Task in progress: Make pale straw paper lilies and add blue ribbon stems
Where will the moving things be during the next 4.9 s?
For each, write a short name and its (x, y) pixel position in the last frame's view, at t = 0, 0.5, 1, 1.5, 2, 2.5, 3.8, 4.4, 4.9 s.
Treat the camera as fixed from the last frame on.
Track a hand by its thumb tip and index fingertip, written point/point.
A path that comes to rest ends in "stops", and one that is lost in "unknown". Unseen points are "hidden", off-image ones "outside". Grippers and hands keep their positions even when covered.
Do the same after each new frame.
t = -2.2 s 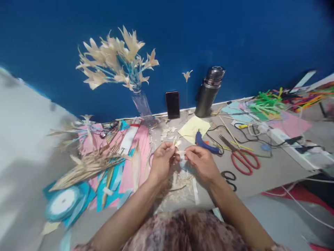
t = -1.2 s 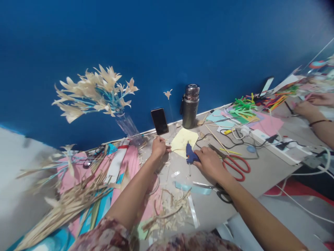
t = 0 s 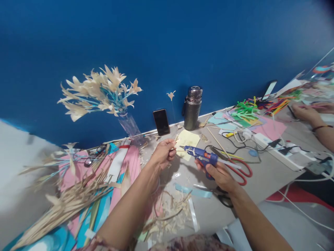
blue hot glue gun: (202, 156) (203, 156) (203, 157) (193, 157) (197, 171) (196, 169) (194, 168) (197, 166) (188, 162)
small pale straw lily on wire: (175, 142) (176, 141) (176, 141) (175, 143) (171, 142) (174, 142) (173, 142) (171, 142) (170, 146)
left hand: (181, 144)/(174, 143) (181, 144)/(174, 144) (180, 144)/(175, 144) (179, 146)/(173, 145) (175, 146)/(169, 146) (177, 148)/(172, 147) (177, 148)/(172, 147) (175, 144)/(169, 145) (173, 146)/(170, 148)
right hand: (205, 165)/(196, 169) (205, 165)/(198, 170) (204, 165)/(197, 167) (195, 163)/(196, 161) (196, 181)/(196, 175) (195, 178)/(195, 175) (193, 175)/(195, 174) (197, 175)/(198, 172) (194, 163)/(192, 160)

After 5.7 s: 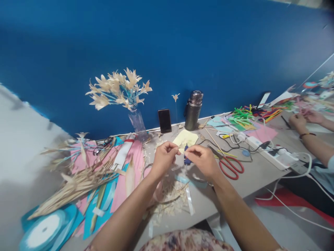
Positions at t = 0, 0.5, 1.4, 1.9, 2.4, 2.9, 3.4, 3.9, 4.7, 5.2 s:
small pale straw lily on wire: (180, 146) (183, 157) (177, 157) (176, 157) (176, 158) (174, 157) (181, 162) (181, 162) (183, 164) (184, 164)
pale straw petal: (182, 151) (189, 160) (186, 159) (181, 161) (180, 162) (178, 163) (182, 167) (186, 166) (185, 166) hidden
left hand: (179, 148)/(177, 150) (186, 159)/(183, 165) (178, 159)/(175, 164) (176, 158)/(174, 161) (176, 159)/(172, 161) (175, 158)/(171, 161) (182, 164)/(179, 169) (180, 165)/(179, 169) (183, 168)/(182, 169) (184, 168)/(183, 170)
right hand: (186, 153)/(187, 155) (195, 150)/(196, 150) (194, 157)/(194, 158) (184, 160)/(185, 164) (182, 160)/(184, 167) (183, 166)/(183, 165) (188, 167)/(182, 167) (192, 165)/(190, 169) (189, 164)/(189, 169) (189, 164)/(191, 169)

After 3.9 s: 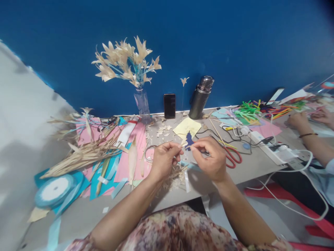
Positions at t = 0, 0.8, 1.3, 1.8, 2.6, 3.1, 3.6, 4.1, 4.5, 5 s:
small pale straw lily on wire: (184, 144) (185, 146) (187, 146) (187, 147) (184, 147) (182, 149) (180, 151) (174, 149) (173, 143) (174, 144)
left hand: (183, 145)/(181, 150) (185, 149)/(183, 151) (186, 149)/(184, 151) (187, 148)/(186, 153) (185, 148)/(181, 151) (184, 151)/(181, 152) (181, 151)/(177, 154) (175, 152)/(174, 155) (175, 147)/(172, 152) (175, 147)/(172, 149)
right hand: (195, 147)/(192, 150) (192, 146)/(191, 151) (191, 147)/(193, 151) (193, 147)/(193, 152) (199, 151)/(197, 153) (186, 151)/(186, 155) (181, 154)/(182, 153) (178, 155)/(178, 153) (177, 151)/(177, 152) (178, 148)/(177, 152)

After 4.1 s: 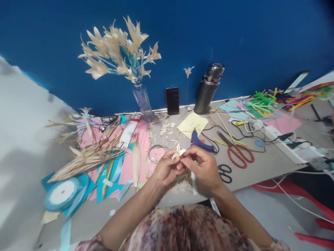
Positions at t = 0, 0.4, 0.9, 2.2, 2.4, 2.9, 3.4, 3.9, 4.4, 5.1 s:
small pale straw lily on wire: (178, 153) (178, 146) (179, 147) (180, 157) (182, 156) (180, 159) (183, 157) (182, 160) (185, 159) (184, 154)
left hand: (181, 157)/(180, 159) (180, 151)/(176, 155) (180, 152)/(177, 152) (182, 164)/(178, 161) (181, 161)/(181, 159) (180, 161)/(182, 162) (181, 161)/(184, 161) (183, 164)/(182, 164) (182, 157)/(183, 163) (181, 154)/(179, 159)
right hand: (184, 159)/(184, 158) (183, 155)/(183, 156) (183, 152)/(182, 156) (184, 162)/(186, 167) (186, 160)/(186, 164) (183, 161)/(188, 163) (185, 161)/(190, 163) (183, 164)/(187, 165) (184, 159)/(188, 159) (187, 156)/(190, 158)

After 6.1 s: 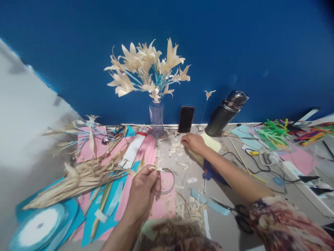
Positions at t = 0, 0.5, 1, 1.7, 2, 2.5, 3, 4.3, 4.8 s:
small pale straw lily on wire: (157, 167) (164, 171) (163, 173) (159, 171) (159, 171) (159, 171) (158, 172) (192, 218) (180, 209)
pale straw petal: hidden (190, 149) (184, 145) (182, 143) (182, 144) (181, 144) (183, 144) (196, 207) (197, 212)
left hand: (159, 169)/(155, 176) (168, 176)/(163, 180) (164, 177)/(161, 184) (161, 176)/(159, 183) (162, 176)/(160, 182) (161, 176)/(159, 183) (161, 175)/(158, 182) (191, 216)/(191, 219) (187, 222)/(181, 217)
right hand: (185, 142)/(182, 144) (188, 149)/(186, 153) (182, 139)/(183, 136) (186, 141)/(182, 141) (184, 141)/(181, 141) (183, 141)/(183, 142) (183, 142)/(182, 142) (201, 216)/(196, 207) (203, 215)/(201, 210)

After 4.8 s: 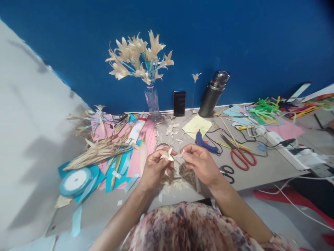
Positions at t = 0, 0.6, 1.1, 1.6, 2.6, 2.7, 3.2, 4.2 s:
blue hot glue gun: (202, 142) (202, 142) (202, 142) (200, 142) (222, 133) (220, 134) (215, 138) (213, 140)
small pale straw lily on wire: (168, 155) (175, 152) (175, 148) (172, 131) (184, 120) (186, 118) (190, 116) (193, 116)
pale straw petal: (179, 155) (177, 158) (179, 158) (175, 139) (186, 128) (188, 127) (193, 127) (194, 124)
left hand: (172, 159)/(170, 162) (178, 158)/(175, 159) (179, 154)/(176, 157) (174, 136)/(171, 138) (186, 122)/(183, 122) (187, 121)/(185, 121) (192, 119)/(188, 121) (195, 119)/(189, 122)
right hand: (182, 155)/(183, 156) (182, 161)/(178, 151) (183, 161)/(179, 149) (204, 148)/(205, 141) (224, 135)/(214, 136) (224, 136)/(213, 138) (217, 142)/(208, 144) (215, 145)/(207, 145)

